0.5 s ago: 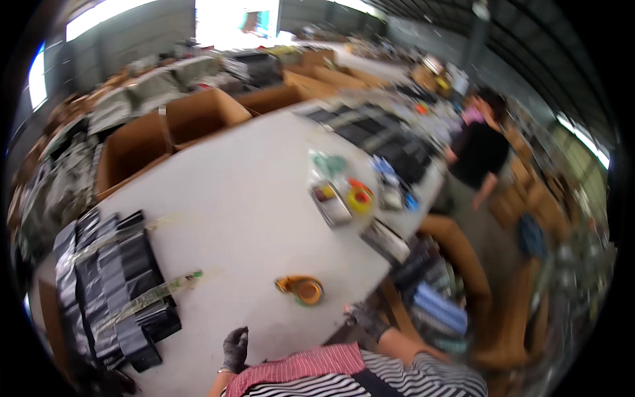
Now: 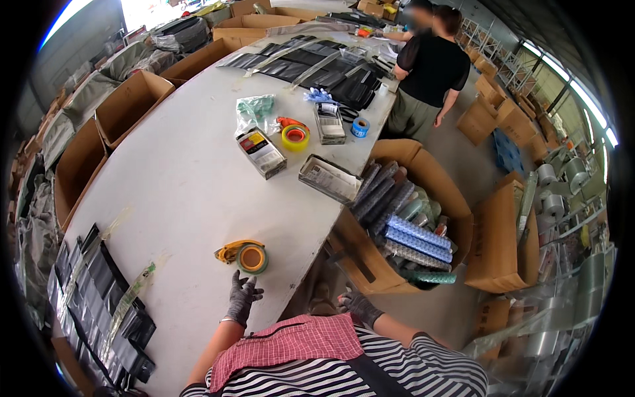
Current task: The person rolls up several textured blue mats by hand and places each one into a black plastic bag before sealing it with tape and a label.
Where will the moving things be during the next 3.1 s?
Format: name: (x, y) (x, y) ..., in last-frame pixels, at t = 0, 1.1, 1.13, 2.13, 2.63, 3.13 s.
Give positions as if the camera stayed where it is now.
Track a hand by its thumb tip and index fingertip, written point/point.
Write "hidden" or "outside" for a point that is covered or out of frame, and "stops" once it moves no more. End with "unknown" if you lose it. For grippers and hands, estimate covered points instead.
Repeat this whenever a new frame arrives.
shallow cardboard tray of white shipping labels: (330, 180) (303, 197) (297, 195) (291, 196) stops
left hand: (251, 279)/(241, 272) (271, 257)/(262, 240) (271, 256)/(262, 238) (281, 252)/(269, 236) stops
right hand: (340, 300)/(338, 298) (326, 213)/(325, 204) (320, 213)/(319, 205) (340, 221)/(341, 225) stops

